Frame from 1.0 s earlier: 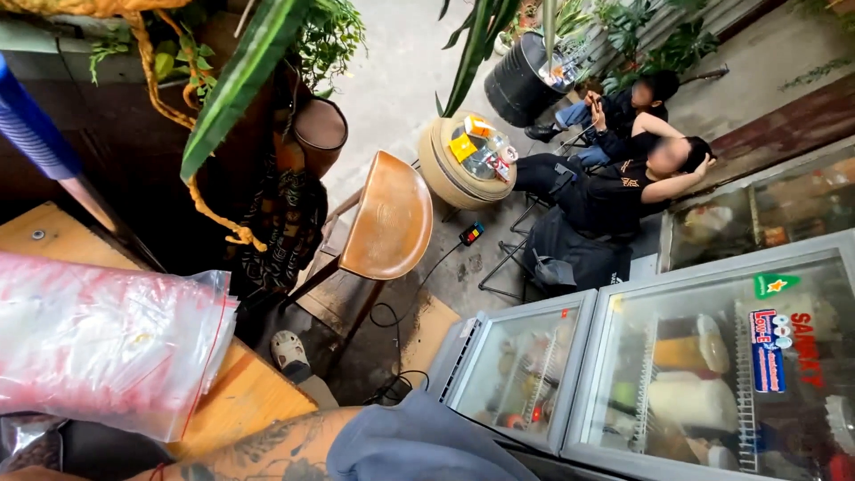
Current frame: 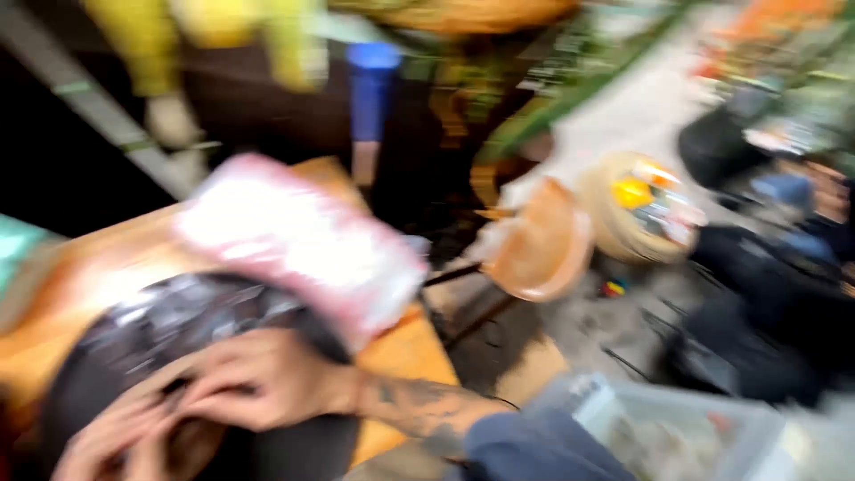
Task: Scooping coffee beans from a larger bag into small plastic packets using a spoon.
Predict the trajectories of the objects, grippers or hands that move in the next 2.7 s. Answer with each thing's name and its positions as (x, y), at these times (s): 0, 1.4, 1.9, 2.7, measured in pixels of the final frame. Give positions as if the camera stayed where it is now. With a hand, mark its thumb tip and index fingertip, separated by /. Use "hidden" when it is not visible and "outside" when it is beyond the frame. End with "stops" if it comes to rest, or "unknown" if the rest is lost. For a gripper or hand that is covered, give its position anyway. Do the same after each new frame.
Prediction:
small clear zip packet: hidden hidden (402, 313) (389, 330)
left hand: (160, 419)/(157, 418) (206, 421)/(221, 407) (254, 408)/(270, 395) (194, 478)/(208, 465)
right hand: (196, 409)/(186, 404) (408, 291)/(408, 307) (406, 290)/(412, 304) (382, 310)/(398, 320)

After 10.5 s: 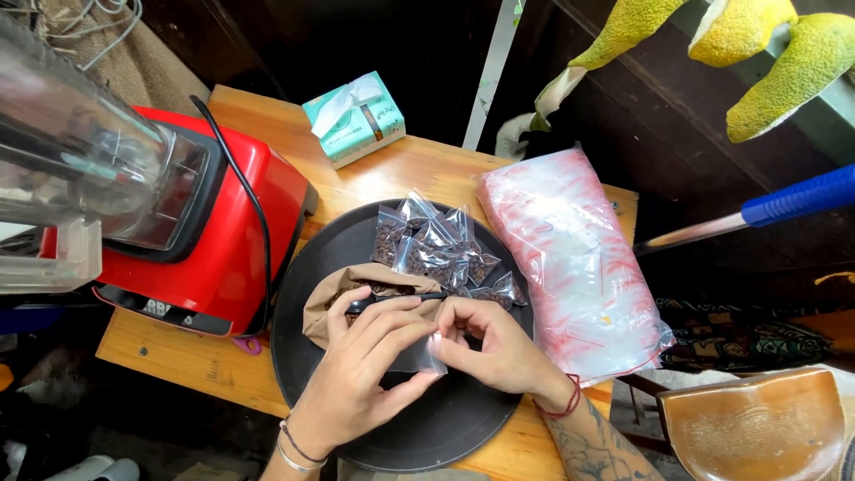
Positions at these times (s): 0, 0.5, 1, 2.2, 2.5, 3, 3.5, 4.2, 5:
small clear zip packet: (419, 354) (417, 330) (412, 351) (363, 361) (351, 364) (287, 366) (265, 372) (293, 338) (291, 360)
black plastic spoon: (387, 299) (387, 299) (387, 299) (387, 299) (387, 299) (370, 305) (474, 297) (454, 319) (432, 343)
brown paper bag of coffee beans: (361, 294) (361, 294) (361, 294) (361, 294) (361, 294) (361, 294) (361, 294) (338, 318) (300, 331)
left hand: (438, 365)/(435, 331) (434, 342)/(422, 307) (428, 349)/(426, 312) (423, 353)/(424, 338) (372, 357)/(359, 343) (313, 357)/(292, 333) (281, 359)/(270, 335) (304, 328)/(296, 336) (310, 348)/(303, 350)
right hand: (428, 344)/(444, 346) (431, 325)/(434, 326) (430, 334)/(409, 341) (420, 361)/(415, 362) (422, 309)/(423, 300) (425, 305)/(424, 295) (510, 273)/(502, 270) (402, 300)/(413, 311) (440, 283)/(422, 275)

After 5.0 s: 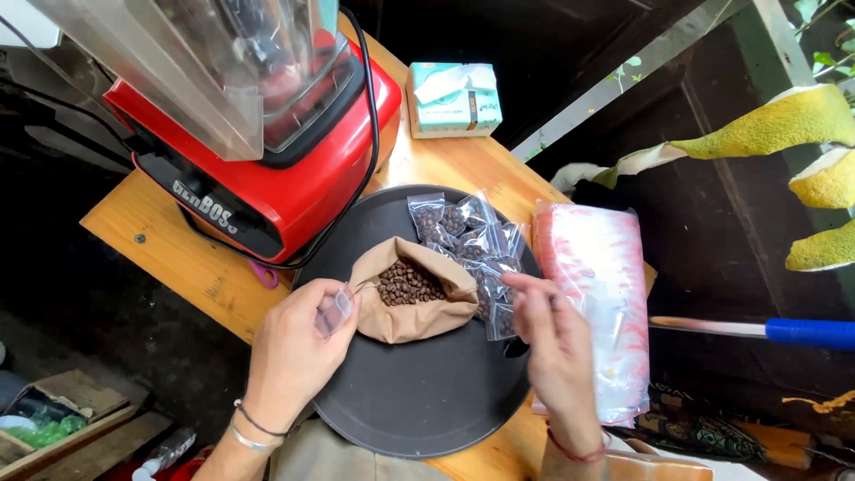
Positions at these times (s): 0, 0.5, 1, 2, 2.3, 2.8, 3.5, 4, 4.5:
small clear zip packet: (334, 311) (333, 345) (360, 364) (360, 361) (357, 354) (332, 337) (353, 328) (399, 314) (346, 314)
black plastic spoon: (514, 347) (465, 309) (463, 314) (457, 302) (450, 301) (427, 298) (433, 302) (464, 313) (461, 303)
left hand: (358, 306)/(348, 305) (370, 345)/(351, 330) (387, 369)/(384, 358) (366, 371)/(379, 359) (373, 374)/(377, 348) (366, 344)/(354, 309) (383, 331)/(370, 298) (424, 335)/(414, 288) (367, 322)/(347, 292)
right hand: (530, 293)/(503, 279) (496, 344)/(478, 322) (483, 346)/(473, 323) (494, 322)/(471, 304) (478, 321)/(458, 304) (457, 320)/(437, 305) (480, 307)/(452, 301) (506, 308)/(474, 310) (510, 315)/(491, 304)

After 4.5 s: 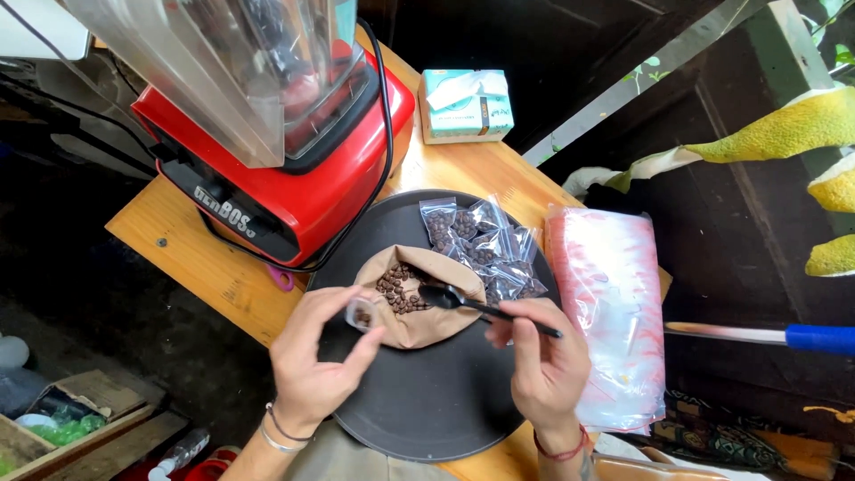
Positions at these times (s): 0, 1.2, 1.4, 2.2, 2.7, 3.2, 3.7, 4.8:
small clear zip packet: (361, 315) (357, 330) (368, 317) (369, 330) (364, 347) (361, 341) (363, 333) (433, 351)
black plastic spoon: (474, 306) (447, 302) (453, 306) (463, 304) (447, 281) (430, 292) (445, 292) (465, 357)
left hand: (380, 324)/(361, 294) (384, 329)/(371, 305) (393, 321)/(382, 293) (384, 342)/(371, 309) (381, 365)/(362, 331) (376, 351)/(362, 319) (377, 345)/(360, 311) (449, 363)/(442, 329)
right hand: (523, 318)/(503, 307) (490, 300)/(471, 299) (502, 301)/(481, 301) (503, 310)/(495, 301) (475, 299)/(472, 287) (459, 303)/(453, 291) (488, 291)/(479, 288) (485, 366)/(481, 363)

